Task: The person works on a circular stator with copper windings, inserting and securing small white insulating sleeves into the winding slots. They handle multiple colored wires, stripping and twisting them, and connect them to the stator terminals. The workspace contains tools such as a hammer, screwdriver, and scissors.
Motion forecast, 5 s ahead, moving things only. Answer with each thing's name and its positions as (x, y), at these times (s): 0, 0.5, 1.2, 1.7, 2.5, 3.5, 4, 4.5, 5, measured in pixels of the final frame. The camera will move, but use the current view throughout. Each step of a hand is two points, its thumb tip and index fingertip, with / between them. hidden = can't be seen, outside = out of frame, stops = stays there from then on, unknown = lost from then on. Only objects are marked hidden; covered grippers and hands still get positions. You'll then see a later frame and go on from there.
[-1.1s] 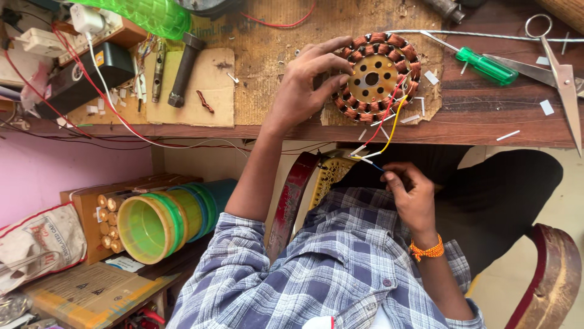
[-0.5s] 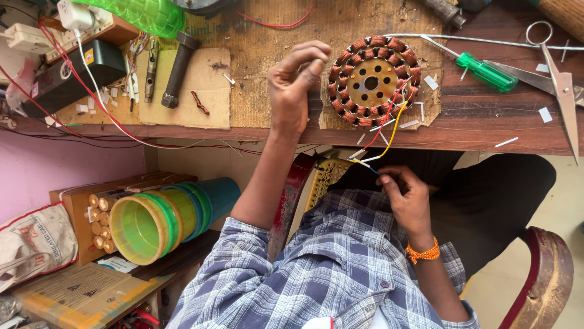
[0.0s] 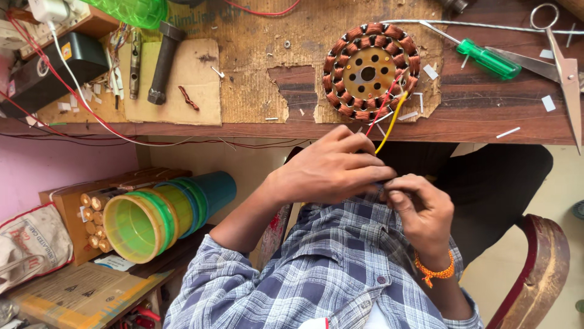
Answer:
blue wire: (373, 173) (375, 190) (373, 167) (381, 176) (310, 109) (374, 114) (387, 139) (402, 130) (314, 105)
red and yellow stator lead wires: (384, 121) (367, 115) (365, 108) (362, 92) stops
left hand: (368, 194)/(387, 177) (347, 168)/(352, 162) (343, 151)/(349, 144) (364, 179)/(377, 164) (310, 111)/(317, 106) (375, 120)/(380, 101) (388, 128)/(394, 108) (391, 123)/(398, 107) (327, 116)/(331, 116)
right hand: (392, 190)/(390, 185) (407, 192)/(398, 183) (397, 187)/(389, 181) (383, 178)/(389, 178) (402, 118)/(411, 113) (446, 100)/(445, 104) (448, 119)/(443, 126) (485, 145)/(484, 142) (405, 128)/(396, 116)

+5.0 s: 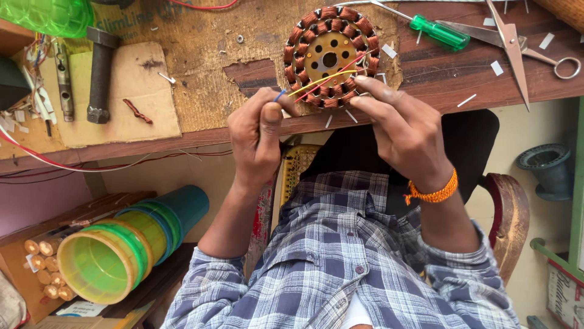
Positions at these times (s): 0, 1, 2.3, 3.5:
blue wire: (279, 96) (379, 99) hidden hidden
red and yellow stator lead wires: (324, 80) (356, 68) (353, 70) (356, 75)
left hand: (296, 106)/(298, 106) (368, 108)/(374, 88) stops
right hand: (373, 108)/(363, 97) (393, 106)/(404, 104) (396, 103)/(407, 104) (389, 84)/(400, 82)

